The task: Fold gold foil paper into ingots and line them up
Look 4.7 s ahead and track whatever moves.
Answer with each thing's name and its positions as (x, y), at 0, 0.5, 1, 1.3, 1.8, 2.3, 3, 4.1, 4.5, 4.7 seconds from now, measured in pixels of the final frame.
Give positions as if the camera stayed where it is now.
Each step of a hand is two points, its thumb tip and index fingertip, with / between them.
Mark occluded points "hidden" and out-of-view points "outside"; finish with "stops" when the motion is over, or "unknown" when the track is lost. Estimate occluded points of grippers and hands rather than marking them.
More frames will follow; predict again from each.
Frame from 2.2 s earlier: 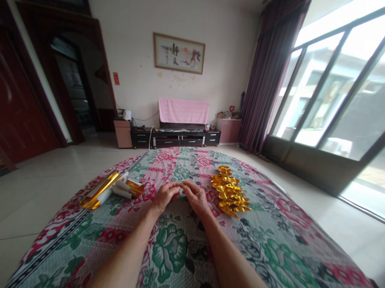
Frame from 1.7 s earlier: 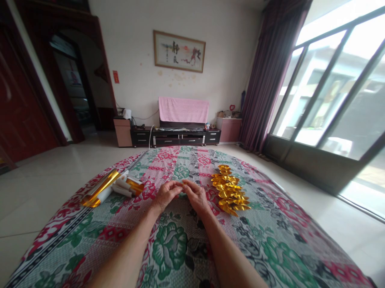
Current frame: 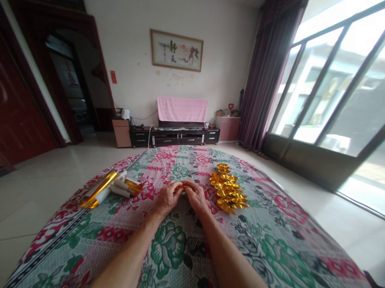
left hand: (183, 189)/(184, 186) (178, 188)/(181, 184) stops

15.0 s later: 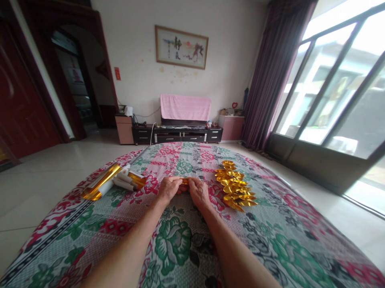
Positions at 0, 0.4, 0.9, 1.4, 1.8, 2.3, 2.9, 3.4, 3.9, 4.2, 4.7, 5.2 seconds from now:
left hand: (181, 180)/(186, 177) (181, 181)/(187, 178) (182, 181)/(187, 178) (182, 181)/(186, 178) (180, 180)/(184, 178) (181, 180)/(185, 178) (180, 181)/(185, 179) (180, 180)/(184, 178) (181, 180)/(187, 177) (178, 176)/(183, 177) (178, 172)/(182, 175) (181, 178)/(182, 174)

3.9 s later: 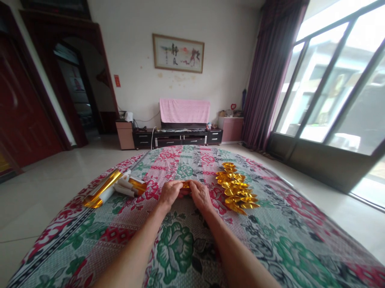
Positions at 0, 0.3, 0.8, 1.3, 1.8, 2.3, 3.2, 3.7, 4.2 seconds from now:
gold foil paper ingot: (186, 185) (185, 182) (184, 180) (187, 178) (184, 181) (186, 179) (200, 172) (212, 168) (222, 168)
left hand: (181, 183)/(187, 181) (178, 180)/(183, 180) (179, 176)/(183, 179) (182, 182)/(182, 178) (185, 184)/(186, 183) (180, 182)/(181, 177) (193, 175)/(194, 175) (206, 169)/(208, 170) (215, 169)/(219, 171)
right hand: (192, 182)/(185, 181) (191, 186)/(185, 180) (188, 184)/(185, 186) (191, 182)/(187, 184) (189, 183)/(187, 187) (191, 183)/(188, 183) (207, 175)/(203, 171) (236, 172)/(234, 166) (241, 173)/(241, 167)

